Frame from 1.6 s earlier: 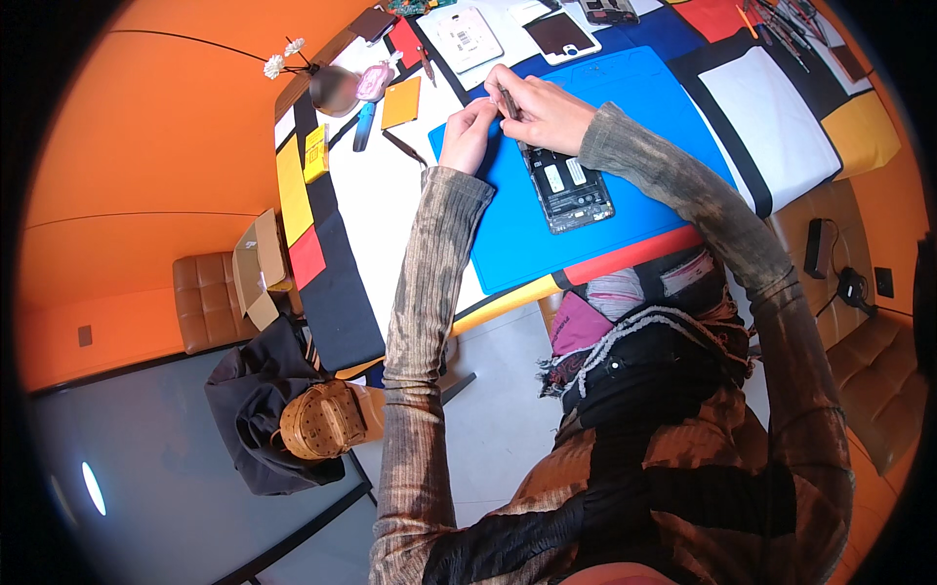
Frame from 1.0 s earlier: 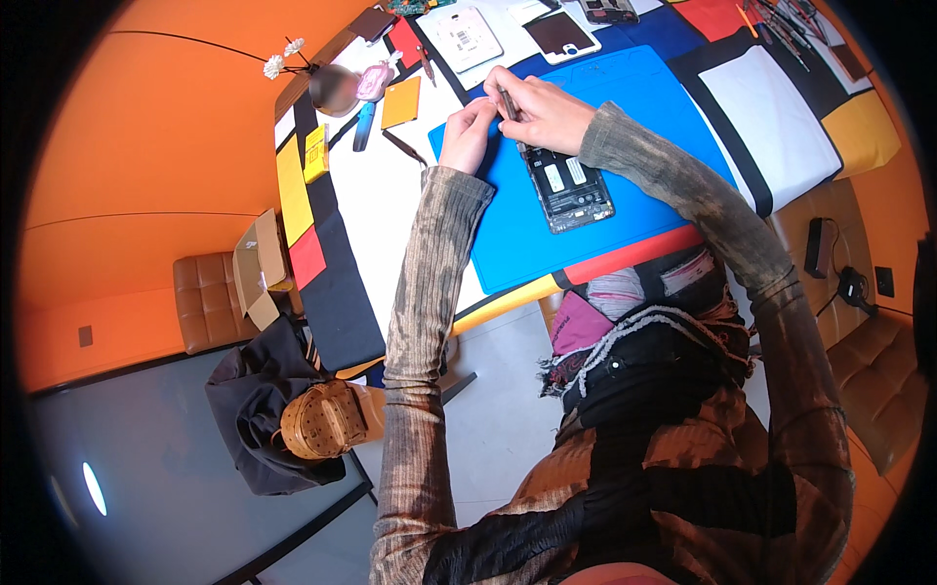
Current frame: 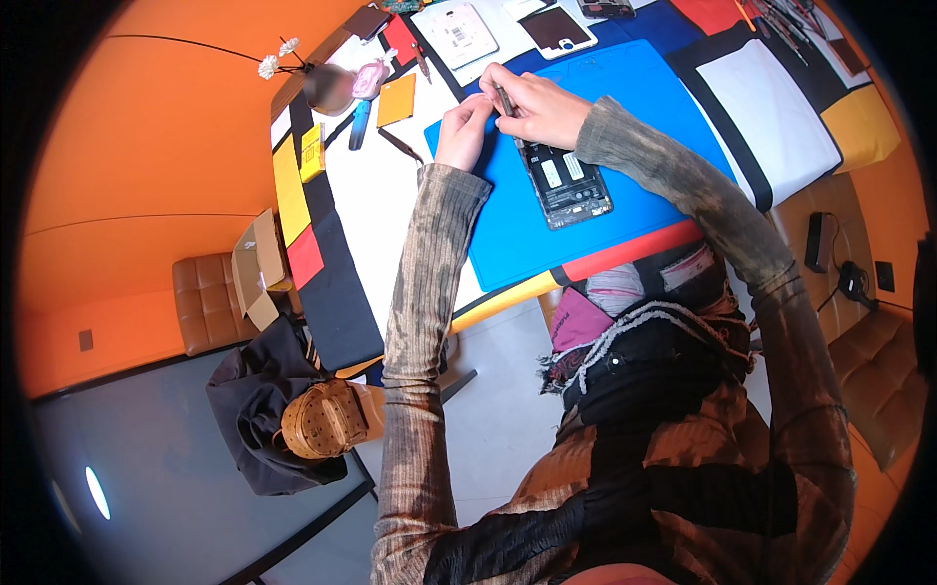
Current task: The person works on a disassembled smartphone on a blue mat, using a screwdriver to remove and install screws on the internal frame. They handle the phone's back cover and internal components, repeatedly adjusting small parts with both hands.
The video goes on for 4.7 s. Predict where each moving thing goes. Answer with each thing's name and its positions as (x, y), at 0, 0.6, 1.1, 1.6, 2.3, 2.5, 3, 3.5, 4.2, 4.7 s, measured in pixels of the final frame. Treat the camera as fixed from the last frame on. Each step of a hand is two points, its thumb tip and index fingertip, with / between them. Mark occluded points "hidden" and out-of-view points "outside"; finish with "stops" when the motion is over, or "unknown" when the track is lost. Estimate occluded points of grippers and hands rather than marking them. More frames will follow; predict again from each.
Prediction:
metal precision screwdriver: (507, 102) (522, 85) (524, 81) (524, 82) (504, 108) (506, 107) (509, 105) (510, 106) (512, 112) (516, 111)
left hand: (487, 100)/(503, 104) (508, 147)/(519, 131) (518, 147)/(521, 134) (520, 149)/(520, 136) (459, 86)/(489, 98) (464, 87)/(491, 96) (470, 86)/(499, 99) (472, 87)/(497, 95) stops
right hand: (500, 120)/(495, 94) (508, 76)/(514, 53) (509, 73)/(518, 50) (512, 74)/(519, 54) (498, 125)/(497, 101) stops

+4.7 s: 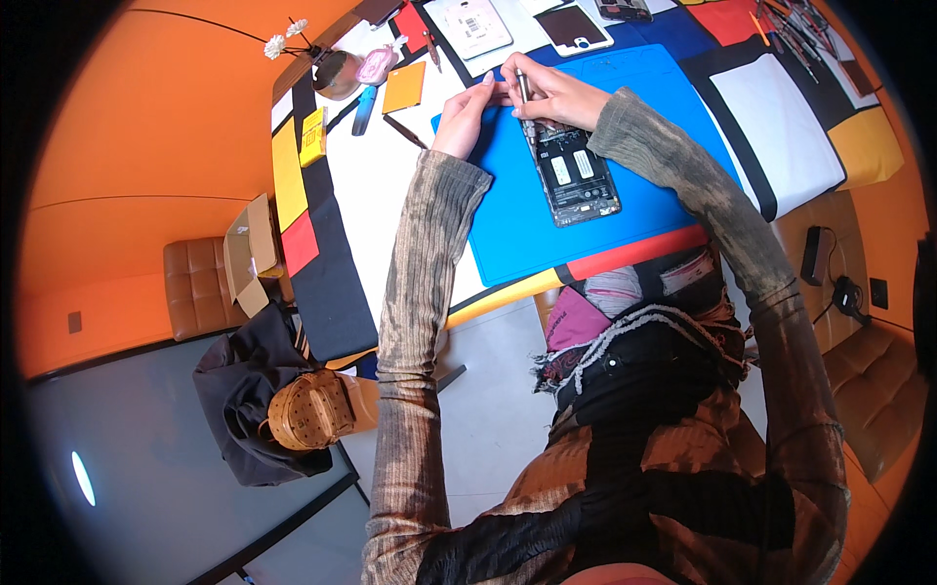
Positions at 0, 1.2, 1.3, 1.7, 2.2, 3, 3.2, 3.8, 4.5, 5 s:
metal precision screwdriver: (527, 105) (521, 103) (522, 103) (521, 107) (523, 101) (523, 102) (524, 104) (518, 122) (523, 110) (519, 101)
left hand: (491, 78)/(511, 87) (490, 84)/(509, 88) (490, 85)/(508, 88) (493, 134)/(507, 88) (498, 134)/(507, 88) (504, 133)/(508, 90) (503, 134)/(508, 90) (492, 125)/(500, 106) (494, 122)/(496, 106) (480, 100)/(491, 86)

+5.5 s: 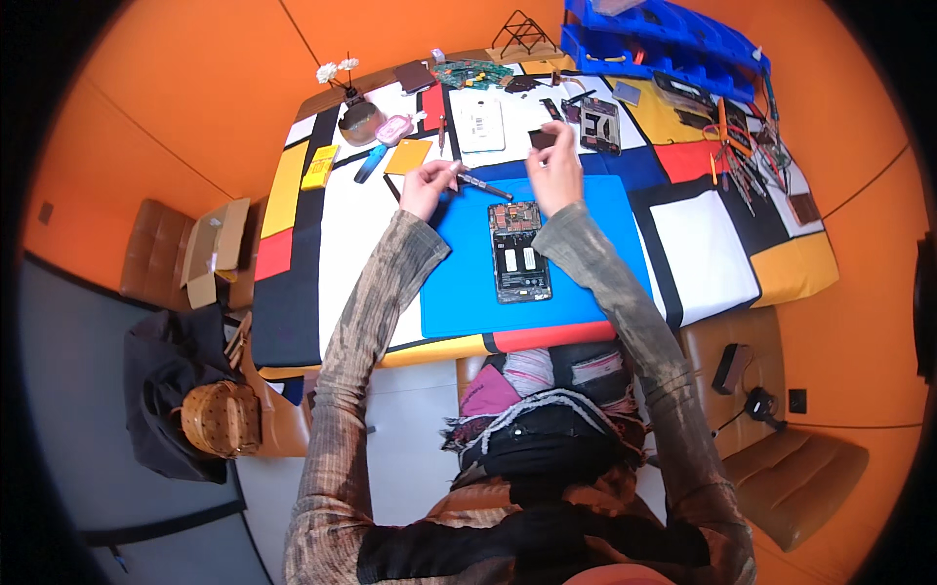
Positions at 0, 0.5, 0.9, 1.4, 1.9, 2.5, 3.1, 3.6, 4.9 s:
metal precision screwdriver: (483, 184) (496, 174) stops
white phone back cover: (543, 140) (550, 153) (548, 155) (560, 121) (524, 205) (522, 247) stops
left hand: (453, 166)/(462, 170) (463, 191)/(479, 169) (470, 193)/(479, 150) (472, 192)/(470, 147) (473, 192)/(475, 149) (475, 190)/(479, 153) (507, 225)/(497, 169) (503, 226)/(474, 245) (507, 226)/(488, 239)
right hand: (529, 153)/(545, 132) (568, 182)/(571, 167) (570, 182)/(569, 172) (578, 130)/(579, 116) (562, 153)/(556, 135) (530, 201)/(529, 173) (537, 199)/(536, 179) (534, 199)/(558, 213) (511, 257)/(542, 273)

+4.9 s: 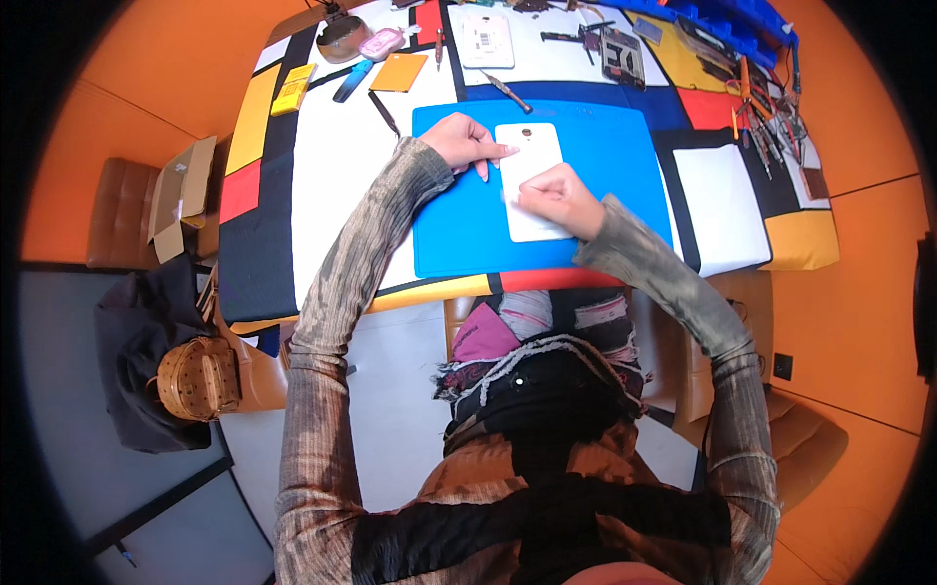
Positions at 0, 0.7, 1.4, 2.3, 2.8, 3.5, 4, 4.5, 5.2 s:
smartphone with black interior: (533, 178) (533, 178) (533, 178) (533, 178) (544, 199) (545, 81) (546, 54) stops
white phone back cover: (533, 178) (526, 179) (526, 179) (526, 179) (544, 199) (546, 81) (547, 54) stops
silver and black phone frame: (622, 58) (622, 58) (622, 58) (622, 58) (622, 58) (617, 55) (642, 48) (613, 37) (504, 118)
left hand: (512, 152)/(488, 166) (468, 86)/(465, 103) (468, 83)/(466, 100) (498, 122)/(494, 146) (546, 186)/(516, 202) (533, 50)/(537, 72) (533, 28)/(513, 43) (503, 79)/(528, 109) (502, 83)/(536, 93)
right hand: (522, 188)/(557, 208) (504, 68)/(533, 93) (471, 184)/(509, 213) (566, 160)/(587, 168) (568, 188)/(565, 186) (598, 76)/(629, 80) (642, 66)/(647, 74) (622, 64)/(622, 44) (644, 66)/(653, 47)

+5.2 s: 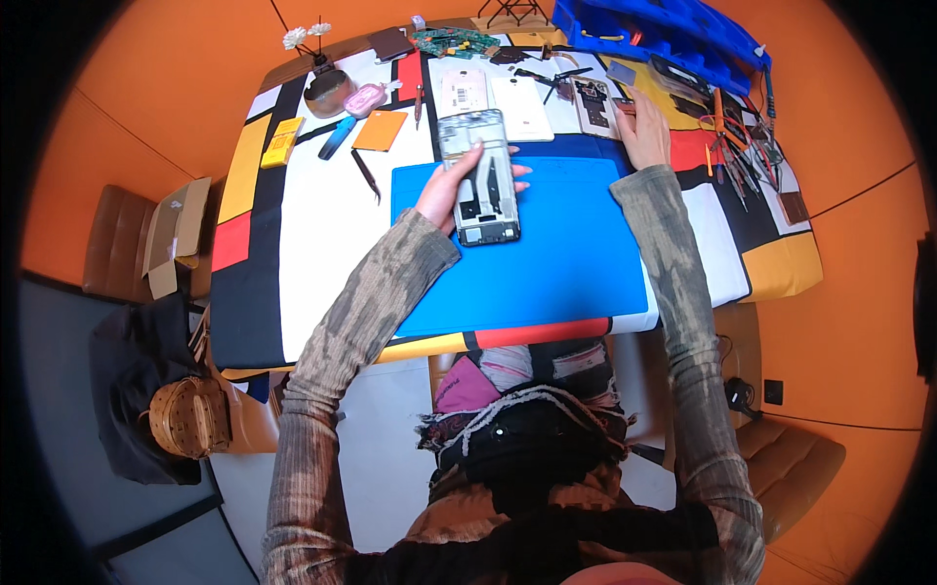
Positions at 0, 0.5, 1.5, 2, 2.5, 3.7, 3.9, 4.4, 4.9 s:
silver and black phone frame: (479, 177) (498, 197) (492, 200) (498, 196) (498, 222) (482, 203) (485, 206) stops
small phone circuit board: (625, 107) (630, 122) (632, 121) (656, 110) (492, 160) (484, 145) (493, 146) (502, 156) (500, 148)
left hand: (476, 143)/(509, 150) (498, 155)/(520, 167) (505, 174)/(508, 171) (510, 174)/(511, 169) (479, 167)/(494, 163) (466, 142)/(468, 131) (473, 144)/(476, 132) (502, 180)/(490, 136) (494, 169)/(483, 133)
right hand: (616, 112)/(625, 92) (625, 123)/(637, 114) (627, 124)/(642, 116) (665, 100)/(667, 106) (500, 181)/(501, 154) (519, 161)/(522, 152) (521, 155)/(520, 135) (524, 171)/(507, 125) (518, 170)/(515, 120)

